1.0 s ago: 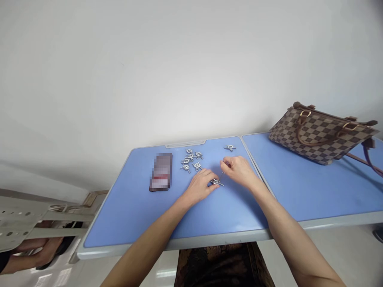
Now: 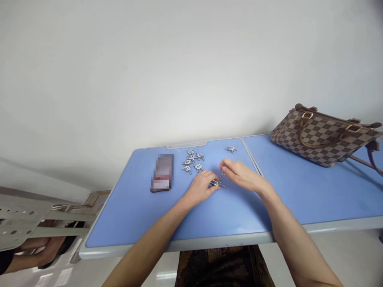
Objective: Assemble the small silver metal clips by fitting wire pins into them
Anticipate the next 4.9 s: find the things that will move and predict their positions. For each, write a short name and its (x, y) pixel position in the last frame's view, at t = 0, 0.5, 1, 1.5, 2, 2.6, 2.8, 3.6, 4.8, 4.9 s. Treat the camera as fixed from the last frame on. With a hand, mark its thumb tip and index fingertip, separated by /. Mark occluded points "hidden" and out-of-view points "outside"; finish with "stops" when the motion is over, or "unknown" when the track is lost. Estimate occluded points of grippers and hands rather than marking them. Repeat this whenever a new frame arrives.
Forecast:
small silver metal clip: (216, 183) (217, 184) (214, 179) (209, 172) stops
thin silver metal pin: (222, 173) (223, 174) (231, 167) hidden hidden hidden hidden hidden hidden hidden
left hand: (221, 188)/(218, 184) (220, 187)/(219, 184) (219, 182)/(218, 179) (213, 176)/(211, 172) (211, 172)/(210, 167) (209, 173)/(210, 170) (209, 173)/(210, 169) (212, 175)/(210, 173) (211, 172)/(211, 169) (212, 174)/(212, 170)
right hand: (224, 168)/(223, 174) (218, 169)/(229, 176) (229, 153)/(229, 163) (215, 175)/(217, 182) (214, 173)/(216, 179) (219, 171)/(211, 169) (219, 171)/(210, 169) (213, 174)/(211, 172) (213, 172)/(214, 175) (213, 171)/(217, 179)

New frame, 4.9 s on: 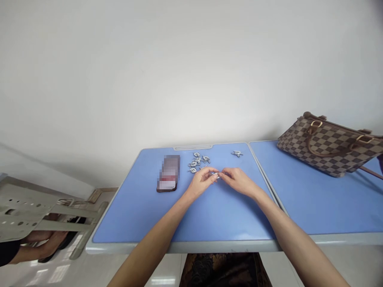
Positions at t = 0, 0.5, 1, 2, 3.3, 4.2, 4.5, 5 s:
small silver metal clip: (215, 175) (217, 177) (219, 184) (219, 185) hidden (219, 184) stops
thin silver metal pin: hidden hidden (229, 171) (221, 176) hidden (224, 175) stops
left hand: (219, 177)/(218, 173) (222, 182)/(220, 176) (222, 188)/(222, 184) (221, 189)/(222, 184) (221, 183)/(219, 180) (221, 189)/(223, 182) stops
right hand: (220, 174)/(223, 182) (218, 173)/(223, 184) (230, 164)/(230, 170) (220, 173)/(219, 179) (216, 175)/(211, 168) (221, 175)/(213, 169) (221, 176)/(211, 169) (226, 173)/(216, 163)

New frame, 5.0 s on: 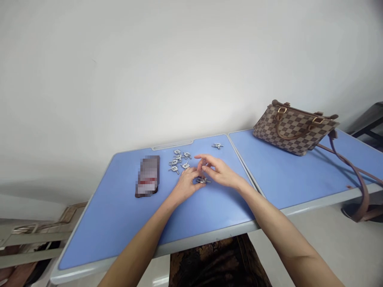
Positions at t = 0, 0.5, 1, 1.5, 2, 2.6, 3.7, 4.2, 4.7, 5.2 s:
right hand: (205, 168)/(194, 159) (209, 164)/(201, 159) (208, 165)/(200, 160) (207, 168)/(200, 165) (202, 169)/(201, 165) (203, 166)/(203, 166) (206, 167)/(204, 169) (204, 167)/(209, 169) (206, 163)/(210, 169) (205, 167)/(202, 171)

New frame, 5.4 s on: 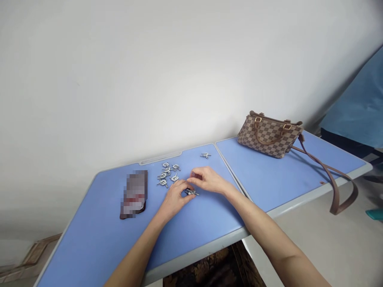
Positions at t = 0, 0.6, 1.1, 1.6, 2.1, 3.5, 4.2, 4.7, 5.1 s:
right hand: (190, 180)/(194, 183) (191, 182)/(188, 176) (193, 184)/(196, 184) (194, 182)/(198, 184) (196, 178)/(197, 182) (198, 188)/(197, 192) stops

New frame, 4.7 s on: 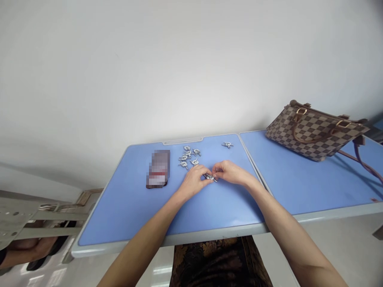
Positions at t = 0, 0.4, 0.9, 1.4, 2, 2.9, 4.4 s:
thin silver metal pin: (214, 174) (214, 174) hidden hidden (217, 169) (213, 171) (217, 165)
right hand: (216, 175)/(214, 178) (214, 174)/(214, 177) (210, 171)/(210, 170) (212, 173)/(211, 170) (211, 174)/(213, 174) (214, 173)/(211, 176) (216, 157)/(215, 164)

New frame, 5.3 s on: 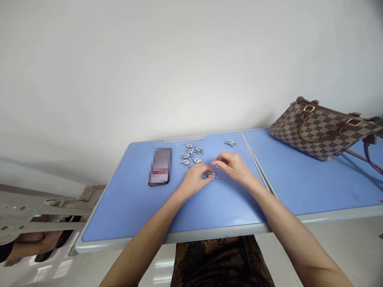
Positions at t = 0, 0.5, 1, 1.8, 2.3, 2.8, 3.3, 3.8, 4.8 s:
left hand: (212, 177)/(213, 175) (211, 177)/(213, 175) (212, 178)/(213, 175) (212, 178)/(214, 175) (212, 178)/(215, 176) (213, 178)/(215, 176) (213, 178)/(215, 176) (212, 177)/(214, 176) (217, 184)/(217, 181)
right hand: (212, 162)/(218, 166) (214, 161)/(210, 156) (213, 164)/(218, 165) (214, 160)/(220, 166) (216, 161)/(213, 159) (213, 162)/(222, 166) (214, 160)/(216, 164) (214, 160)/(223, 165) (211, 161)/(211, 156)

